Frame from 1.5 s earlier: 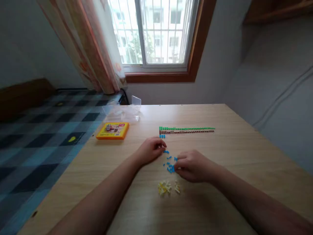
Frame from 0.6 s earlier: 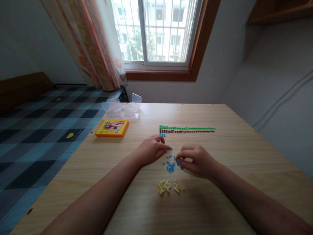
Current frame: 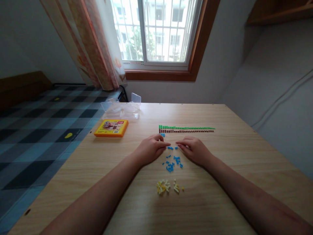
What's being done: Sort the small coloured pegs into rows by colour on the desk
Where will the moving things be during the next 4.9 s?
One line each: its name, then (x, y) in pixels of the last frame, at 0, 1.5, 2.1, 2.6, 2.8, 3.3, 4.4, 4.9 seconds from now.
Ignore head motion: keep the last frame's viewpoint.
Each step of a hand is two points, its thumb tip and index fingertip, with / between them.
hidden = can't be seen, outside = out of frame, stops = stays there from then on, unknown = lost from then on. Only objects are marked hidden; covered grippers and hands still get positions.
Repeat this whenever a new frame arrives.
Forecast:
small blue peg: hidden hidden (178, 149) (179, 142) (174, 138) (169, 136) hidden hidden
left hand: (166, 148)/(171, 146) (164, 147)/(162, 148) (159, 138)/(159, 140) (155, 130)/(155, 135) (154, 130)/(155, 134) (154, 136)/(159, 134) (157, 137)/(162, 135) (157, 137)/(162, 135)
right hand: (179, 146)/(175, 146) (185, 153)/(181, 153) (181, 150)/(179, 151) (180, 143)/(179, 144) (175, 139)/(173, 140) (170, 136)/(166, 135) stops

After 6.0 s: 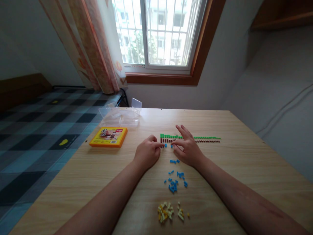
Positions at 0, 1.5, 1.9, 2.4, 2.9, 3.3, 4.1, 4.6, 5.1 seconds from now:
small blue peg: (175, 162) (175, 162) (175, 162) (175, 162) (175, 162) (175, 162) (175, 162) (175, 162) (173, 150)
small blue peg: (172, 161) (172, 161) (171, 159) (171, 153) (171, 148) stops
left hand: (158, 147)/(164, 145) (155, 143)/(161, 141) (154, 143)/(160, 141) (153, 141)/(158, 138) stops
right hand: (175, 146)/(171, 146) (175, 147)/(170, 146) (177, 158)/(172, 163) (175, 148)/(173, 149) (175, 147)/(172, 148) (174, 147)/(171, 147) (173, 147)/(170, 147) (179, 158)/(174, 162) (177, 151)/(174, 153)

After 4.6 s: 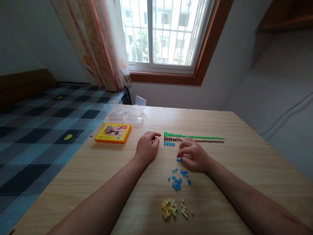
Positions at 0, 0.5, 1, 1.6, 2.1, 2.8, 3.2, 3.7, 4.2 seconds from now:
small blue peg: (179, 160) (177, 148) (176, 145) stops
small blue peg: (182, 159) (182, 159) (182, 159) (182, 159) (182, 159) (181, 157) (178, 144) stops
right hand: (182, 156)/(178, 160) (180, 149)/(178, 151) (178, 145)/(177, 146) (178, 145)/(176, 145) (179, 144)/(176, 145) (183, 155)/(180, 158) (181, 146)/(178, 147) (182, 145)/(177, 146) (182, 144)/(180, 144)

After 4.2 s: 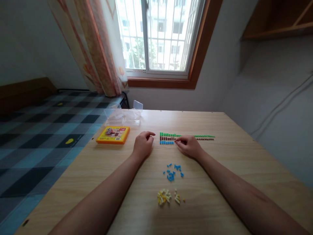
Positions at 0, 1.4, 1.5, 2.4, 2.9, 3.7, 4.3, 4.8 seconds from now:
small blue peg: hidden hidden hidden hidden hidden (168, 181) (172, 169) (176, 158)
left hand: (151, 137)/(155, 135) (148, 142)/(151, 142) (149, 144)/(152, 144) (167, 178)/(162, 177) (167, 178)/(172, 180) (163, 181)/(170, 185) (155, 157)/(158, 158) (173, 160)/(176, 159)
right hand: (177, 142)/(175, 143) (180, 161)/(172, 156) (179, 158)/(174, 154) (182, 177)/(178, 180) (181, 175)/(177, 179) (185, 173)/(175, 177) (190, 153)/(183, 155) (180, 158)/(177, 158)

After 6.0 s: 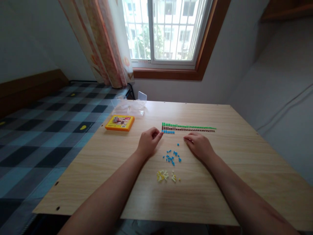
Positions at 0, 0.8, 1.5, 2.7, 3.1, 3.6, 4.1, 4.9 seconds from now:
small blue peg: (184, 138) (185, 139) (185, 139) (177, 134) stops
left hand: (163, 133)/(159, 138) (159, 130)/(155, 137) (159, 130)/(155, 136) (159, 130)/(155, 137) (159, 130)/(155, 137) (159, 130)/(156, 137) (159, 130)/(156, 137) (166, 151)/(175, 153)
right hand: (186, 139)/(184, 141) (187, 138)/(184, 137) (188, 138)/(184, 137) (181, 135)/(176, 133) (181, 135)/(176, 133) (180, 134)/(175, 132) (181, 135)/(175, 132) (180, 147)/(176, 149)

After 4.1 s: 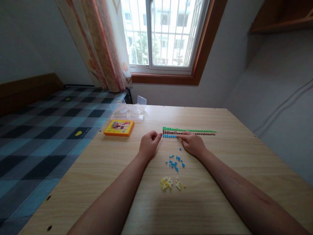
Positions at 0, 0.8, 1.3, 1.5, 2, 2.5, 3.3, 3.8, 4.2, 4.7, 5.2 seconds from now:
small blue peg: (180, 149) (180, 149) (180, 149) (180, 149) (180, 149) (180, 149) (180, 149) (180, 150) (183, 141) (181, 140) (179, 137)
small blue peg: hidden (179, 159) (180, 159) (183, 158) (181, 152) (182, 151) (182, 151) hidden hidden hidden hidden
left hand: (161, 134)/(157, 141) (168, 156)/(177, 157) (166, 153)/(176, 155) (165, 155)/(176, 156) (167, 159)/(163, 157) (168, 162)/(162, 158) (164, 160)/(158, 158) (166, 152)/(158, 155) (165, 146)/(157, 150) (164, 143)/(157, 148) (164, 142)/(158, 148)
right hand: (182, 139)/(176, 136) (182, 152)/(179, 154) (183, 160)/(184, 166) (186, 157)/(187, 163) (184, 150)/(183, 154) (180, 165)/(177, 168) (183, 149)/(180, 150) (182, 152)/(179, 153) (184, 141)/(181, 142) (184, 141)/(180, 142) (182, 138)/(177, 137)

